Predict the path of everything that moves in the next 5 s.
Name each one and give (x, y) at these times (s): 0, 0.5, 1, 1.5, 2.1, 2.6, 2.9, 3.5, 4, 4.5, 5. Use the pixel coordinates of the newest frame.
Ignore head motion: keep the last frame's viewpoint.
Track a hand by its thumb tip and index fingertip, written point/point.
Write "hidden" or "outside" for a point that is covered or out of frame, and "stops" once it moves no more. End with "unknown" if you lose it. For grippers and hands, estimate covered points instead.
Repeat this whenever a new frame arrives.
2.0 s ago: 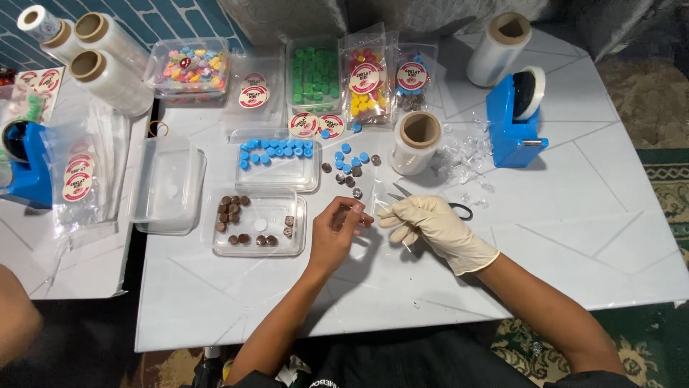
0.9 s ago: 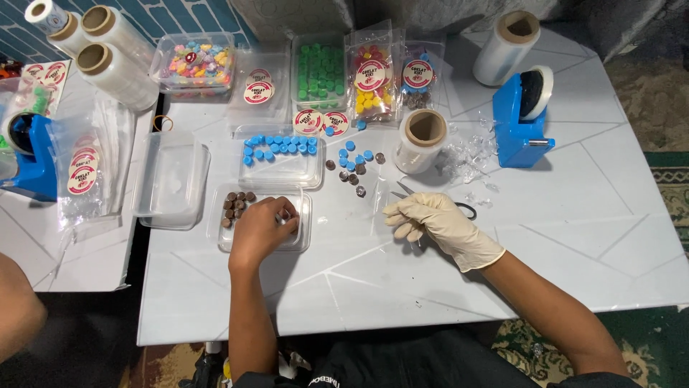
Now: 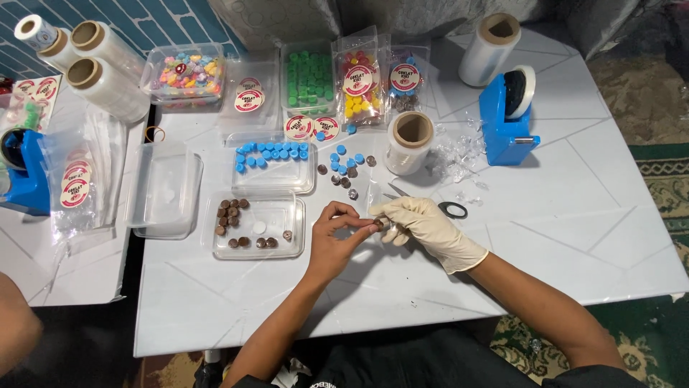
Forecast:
round brown chocolate: (378, 224) (376, 220) (372, 220) (373, 220) (380, 220) (381, 215) (381, 210) stops
small piece of clear plastic film: (388, 231) (382, 227) (374, 227) (376, 226) (381, 227) (384, 224) (385, 222) (378, 220) stops
left hand: (377, 227)/(370, 220) (380, 224)/(371, 216) (366, 216)/(369, 213) (366, 217)/(368, 216) (372, 224)/(375, 218) (385, 226)/(386, 222) (391, 236)/(374, 210) (372, 225)/(372, 213) (376, 230)/(384, 227) (389, 234)/(376, 210) (371, 228)/(374, 223)
right hand: (384, 207)/(374, 210) (378, 220)/(370, 209) (373, 232)/(367, 204) (377, 223)/(374, 205) (377, 230)/(374, 199) (377, 221)/(379, 188) (380, 220)/(384, 180) (376, 219)/(380, 185) (376, 216)/(378, 190) (376, 214)/(371, 197) (378, 217)/(371, 203)

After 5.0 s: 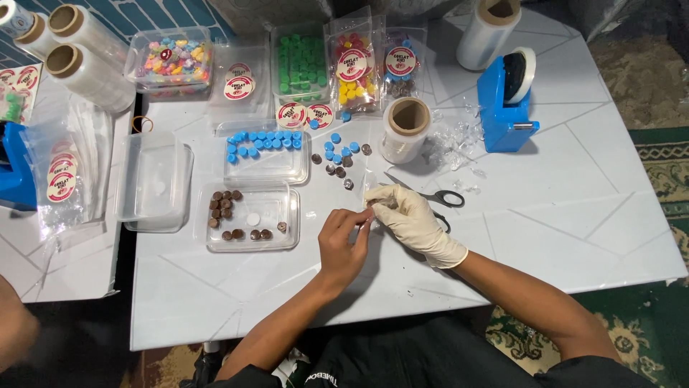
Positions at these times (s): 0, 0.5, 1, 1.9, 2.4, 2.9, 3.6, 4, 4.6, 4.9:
left hand: (367, 219)/(370, 214) (386, 231)/(362, 192) (368, 214)/(366, 203) (377, 216)/(369, 199) (369, 218)/(375, 214) (367, 212)/(366, 201) (357, 210)/(362, 206) (389, 227)/(383, 202) (361, 215)/(365, 207) (364, 221)/(361, 220)
right hand: (374, 207)/(368, 193) (378, 197)/(375, 186) (372, 208)/(370, 194) (379, 198)/(371, 186) (373, 205)/(371, 192) (371, 203)/(374, 190) (376, 206)/(369, 188) (371, 208)/(370, 194) (371, 214)/(370, 198) (368, 222)/(366, 204)

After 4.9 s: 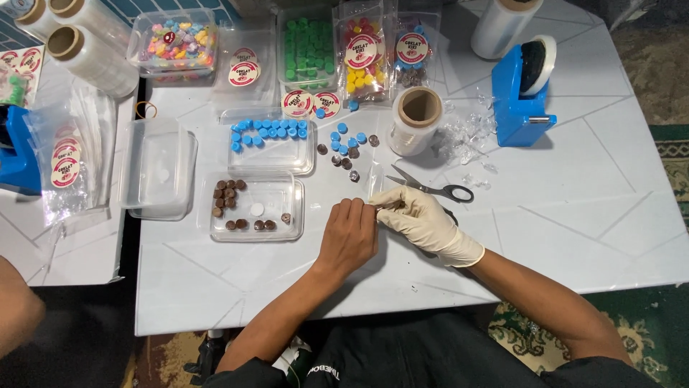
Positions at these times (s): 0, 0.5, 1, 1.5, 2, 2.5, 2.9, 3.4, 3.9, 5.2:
left hand: (370, 215)/(367, 215) (365, 214)/(369, 229) (370, 218)/(372, 231) (364, 218)/(371, 227) (369, 219)/(372, 230) stops
right hand: (374, 217)/(373, 199) (369, 220)/(367, 200) (369, 222)/(365, 203) (381, 225)/(371, 196) (372, 217)/(367, 208) (377, 224)/(368, 205) (371, 217)/(362, 217) (370, 223)/(368, 212) stops

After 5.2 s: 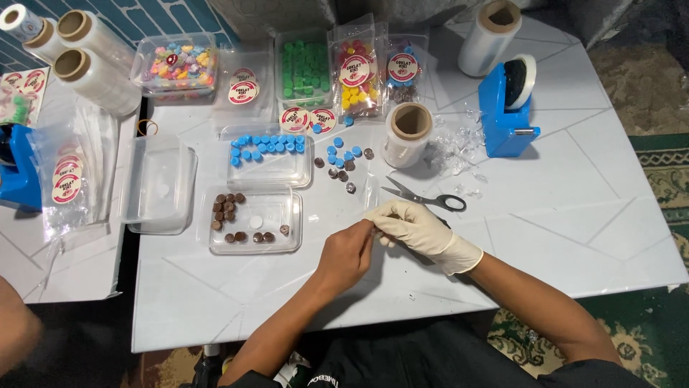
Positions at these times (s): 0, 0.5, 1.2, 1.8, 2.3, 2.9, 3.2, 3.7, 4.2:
round brown chocolate: hidden hidden hidden (370, 225) (369, 225) (369, 224) (370, 224) (370, 223) (352, 212)
small piece of clear plastic film: hidden hidden hidden (370, 226) (369, 226) (369, 225) (370, 225) (370, 224) (352, 213)
left hand: (370, 231)/(373, 237) (368, 227)/(371, 236) (366, 227)/(370, 239) (360, 223)/(365, 236) (361, 225)/(366, 237) (370, 231)/(372, 238) (363, 227)/(367, 239) (363, 226)/(367, 235) (346, 216)/(353, 227)
right hand: (371, 217)/(369, 223) (371, 221)/(364, 216) (371, 231)/(361, 219) (367, 241)/(364, 211) (370, 237)/(367, 212) (371, 219)/(369, 221) (369, 242)/(363, 220) (373, 232)/(368, 208) (393, 214)/(392, 197)

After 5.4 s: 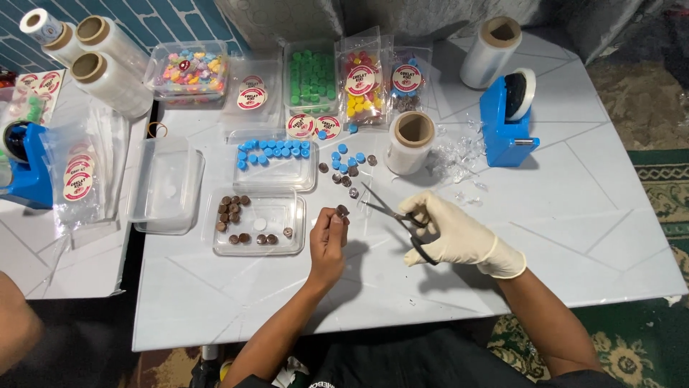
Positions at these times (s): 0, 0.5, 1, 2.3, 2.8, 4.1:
black-handled scissors: (402, 219) (374, 234) (375, 235) (372, 235) (383, 222) (409, 195)
round brown chocolate: (342, 211) (359, 221) (358, 211) (355, 210) (346, 204) (342, 210)
small piece of clear plastic film: (342, 212) (358, 222) (357, 213) (355, 211) (346, 206) (342, 210)
left hand: (334, 216)/(348, 226) (352, 225)/(361, 238) (350, 219)/(358, 228) (348, 214)/(356, 231) (339, 210)/(348, 222) (386, 240)/(384, 233)
right hand: (402, 264)/(403, 213) (380, 281)/(383, 227) (374, 260)/(377, 232) (373, 257)/(374, 238) (381, 245)/(386, 221) (408, 218)/(421, 201)

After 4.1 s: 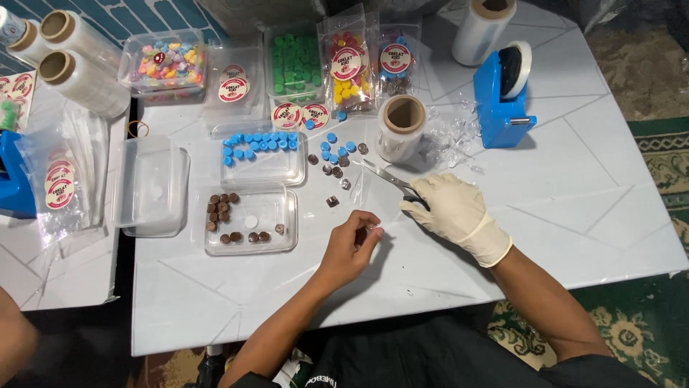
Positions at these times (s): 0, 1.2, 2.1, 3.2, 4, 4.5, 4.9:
small piece of clear plastic film: (358, 190) (358, 190) (358, 190) (356, 190) (375, 215) stops
left hand: (379, 232)/(377, 225) (384, 229)/(377, 228) (359, 205)/(359, 202) (340, 190)/(342, 188) (370, 206)/(373, 203) (363, 214)/(364, 209) (367, 223)/(365, 207)
right hand: (401, 208)/(414, 190) (380, 224)/(376, 220) (434, 152)/(444, 140) (376, 207)/(371, 189) (382, 212)/(367, 188) (386, 210)/(373, 185) (388, 210)/(376, 187)

